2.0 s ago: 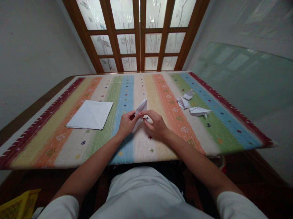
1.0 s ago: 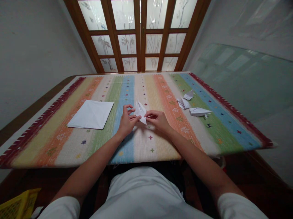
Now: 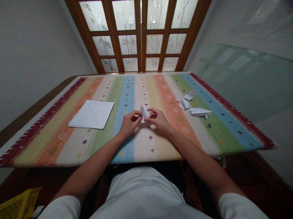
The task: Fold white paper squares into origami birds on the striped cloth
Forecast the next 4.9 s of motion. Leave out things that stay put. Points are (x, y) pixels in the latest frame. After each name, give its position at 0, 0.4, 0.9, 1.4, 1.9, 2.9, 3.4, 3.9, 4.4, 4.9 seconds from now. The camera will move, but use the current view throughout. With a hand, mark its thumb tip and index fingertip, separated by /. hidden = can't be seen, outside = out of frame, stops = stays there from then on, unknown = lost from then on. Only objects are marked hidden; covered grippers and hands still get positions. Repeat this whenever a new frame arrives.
left hand: (142, 118)/(142, 117) (143, 120)/(144, 117) (144, 118)/(144, 117) (145, 119)/(144, 115) (142, 116)/(143, 114) (142, 117)/(141, 114) (141, 117)/(138, 113) (144, 119)/(139, 110) (146, 126)/(142, 119) (147, 128)/(144, 121)
right hand: (143, 120)/(146, 113) (143, 117)/(147, 115) (144, 115)/(151, 113) (144, 117)/(148, 116) (146, 115)/(144, 114) (146, 113)/(146, 114) (143, 117)/(147, 114) (144, 118)/(149, 110) (147, 113)/(146, 109) (147, 115)/(148, 114)

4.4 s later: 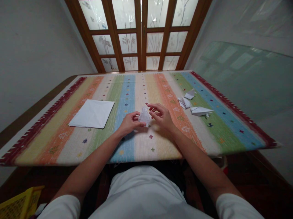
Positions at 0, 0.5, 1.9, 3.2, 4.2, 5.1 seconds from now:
left hand: (146, 125)/(143, 118) (147, 127)/(144, 120) (149, 128)/(145, 121) (145, 117)/(142, 120) (141, 113)/(137, 118) (138, 117)/(139, 113)
right hand: (148, 112)/(146, 108) (148, 114)/(148, 113) (147, 115)/(153, 113) (145, 114)/(149, 114) (147, 116)/(145, 110) (148, 112)/(150, 111)

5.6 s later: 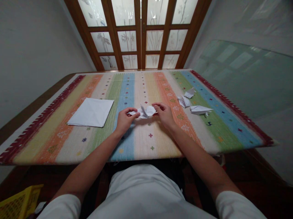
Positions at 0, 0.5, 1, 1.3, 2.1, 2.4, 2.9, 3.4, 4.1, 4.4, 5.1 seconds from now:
left hand: (140, 113)/(137, 112) (140, 115)/(136, 114) (141, 114)/(134, 117) (141, 113)/(139, 112) (141, 115)/(136, 114) (141, 115)/(136, 112) (138, 110)/(135, 113) (144, 120)/(136, 112) (135, 108)/(135, 113) (135, 107)/(134, 114) (134, 106)/(133, 111)
right hand: (153, 105)/(151, 106) (148, 113)/(152, 110) (148, 113)/(150, 109) (147, 113)/(147, 111) (148, 114)/(150, 111) (148, 114)/(150, 112) (150, 112)/(153, 111) (150, 112)/(152, 110) (151, 110)/(149, 107) (150, 111)/(151, 109) (151, 111)/(151, 109)

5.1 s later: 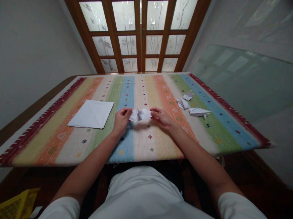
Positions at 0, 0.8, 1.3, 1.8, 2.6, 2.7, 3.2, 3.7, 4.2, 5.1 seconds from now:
white origami crane: (140, 115) (148, 109) (194, 102) (199, 105) stops
white paper square: (92, 114) (92, 114) (92, 114) (89, 113) (90, 113) (89, 111) (139, 105) (148, 115) (148, 114) (138, 115)
left hand: (134, 108)/(132, 113) (135, 108)/(134, 111) (114, 113)/(112, 107) (107, 115)/(104, 115) (103, 113)/(101, 116) (101, 112)/(100, 114) (138, 118)/(141, 118) (141, 136)/(144, 119) (135, 117)/(134, 110) (145, 127)/(142, 125)
right hand: (150, 113)/(151, 111) (159, 104)/(160, 104) (205, 98)/(208, 99) unknown

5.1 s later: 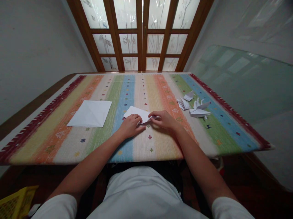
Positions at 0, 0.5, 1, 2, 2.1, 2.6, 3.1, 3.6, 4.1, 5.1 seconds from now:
white paper square: (138, 114) (140, 115) (144, 112) (139, 112) (139, 111) (140, 112) (142, 111) (144, 118) (145, 120) (149, 121)
left hand: (145, 127)/(141, 125) (142, 123)/(143, 123) (143, 123)/(144, 121) (132, 107)/(127, 100) (133, 108)/(132, 103) (137, 114)/(139, 112) (138, 116)/(139, 112) (142, 121)/(141, 118) (142, 121)/(142, 113) (142, 127)/(146, 123)
right hand: (151, 120)/(148, 119) (148, 117)/(149, 116) (149, 113)/(150, 112) (146, 121)/(143, 112) (147, 120)/(144, 115) (146, 121)/(143, 119) (147, 117)/(147, 109) (145, 120)/(143, 113) (144, 119)/(146, 116) (148, 115)/(149, 115)

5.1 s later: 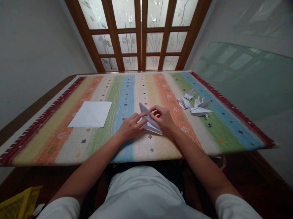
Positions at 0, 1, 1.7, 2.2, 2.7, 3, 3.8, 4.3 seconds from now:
white paper square: (149, 120) (145, 112) (146, 118) (144, 121) stops
left hand: (143, 126)/(146, 123) (137, 118)/(136, 119) (139, 118)/(141, 118) (146, 130)/(143, 124) (143, 125)/(141, 127) (140, 123)/(142, 121) (140, 123)/(142, 116) (140, 123)/(141, 123)
right hand: (148, 115)/(149, 114) (151, 111)/(150, 113) (150, 117)/(147, 113) (149, 125)/(147, 123) (147, 127)/(147, 125) (148, 123)/(145, 118) (148, 120)/(145, 117) (148, 119)/(147, 118)

